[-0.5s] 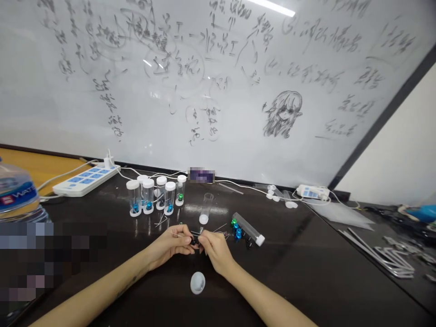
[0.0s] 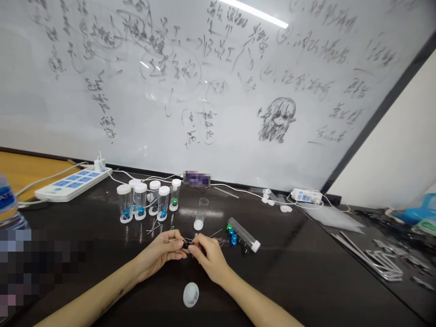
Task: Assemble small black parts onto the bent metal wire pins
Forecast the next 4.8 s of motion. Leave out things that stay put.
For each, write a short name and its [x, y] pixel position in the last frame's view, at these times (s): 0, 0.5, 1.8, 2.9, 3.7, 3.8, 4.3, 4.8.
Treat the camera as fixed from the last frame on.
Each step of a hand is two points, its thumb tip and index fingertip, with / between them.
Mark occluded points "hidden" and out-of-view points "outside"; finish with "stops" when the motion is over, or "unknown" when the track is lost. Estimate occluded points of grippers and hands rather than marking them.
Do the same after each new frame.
right hand: [190, 246]/[193, 253] [189, 247]/[191, 244] [193, 243]/[195, 261] [190, 247]/[192, 252] [190, 251]/[191, 246] [189, 251]/[190, 247] [190, 250]/[191, 249] [190, 249]/[192, 254]

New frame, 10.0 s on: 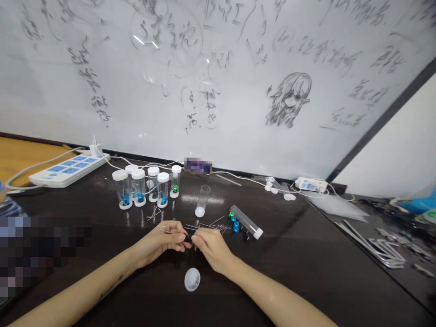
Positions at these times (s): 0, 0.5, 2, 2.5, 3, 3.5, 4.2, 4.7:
right hand: [193, 236]/[196, 248] [193, 235]/[196, 245] [191, 239]/[191, 232] [192, 238]/[192, 235] [191, 239]/[191, 236] [191, 238]/[193, 240] [191, 239]/[194, 241] [197, 232]/[197, 246]

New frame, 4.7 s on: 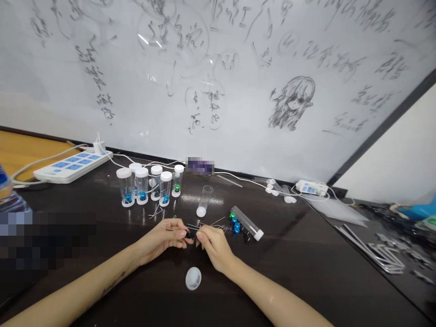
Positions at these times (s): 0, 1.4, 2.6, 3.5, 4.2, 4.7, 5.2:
right hand: [199, 231]/[199, 246] [222, 209]/[223, 201] [190, 241]/[190, 229] [191, 241]/[193, 242] [194, 233]/[195, 247] [190, 239]/[192, 243] [191, 239]/[190, 240]

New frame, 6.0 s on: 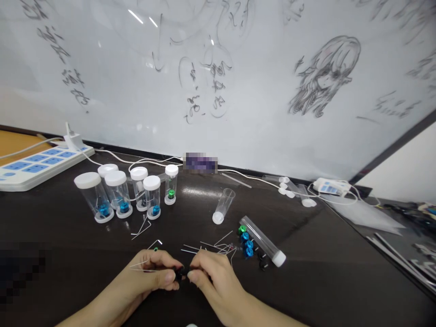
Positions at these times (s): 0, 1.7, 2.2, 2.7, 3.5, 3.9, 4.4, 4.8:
small black part: [181, 273] [177, 260] [176, 259] [176, 259] [181, 263] [182, 271] stops
bent metal wire pin: [144, 270] [145, 257] [144, 255] [144, 256] [145, 264] [147, 269] [148, 266] [148, 264]
left hand: [176, 273]/[177, 265] [172, 256]/[177, 249] [173, 255]/[177, 248] [174, 256]/[179, 250] [174, 260]/[180, 254] [178, 268]/[180, 261] stops

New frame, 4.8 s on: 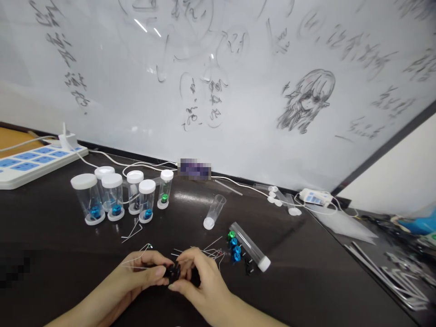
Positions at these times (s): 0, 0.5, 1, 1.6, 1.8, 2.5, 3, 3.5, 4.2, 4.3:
small black part: [173, 272] [171, 283] [171, 280] [170, 275] [171, 273] [172, 271] [171, 271] [171, 272] [172, 269] [172, 269]
bent metal wire pin: [139, 267] [136, 277] [137, 275] [136, 271] [137, 269] [139, 267] stops
left hand: [169, 268]/[172, 267] [166, 281]/[169, 274] [166, 276]/[168, 270] [167, 273]/[169, 267] [168, 269]/[171, 265] stops
right hand: [171, 288]/[176, 268] [176, 280]/[180, 292] [175, 282]/[179, 290] [175, 282]/[178, 283] [178, 276]/[177, 274] [179, 282]/[175, 266] [177, 283]/[174, 269] [177, 280]/[175, 271] [176, 281]/[175, 266] [177, 282]/[176, 265]

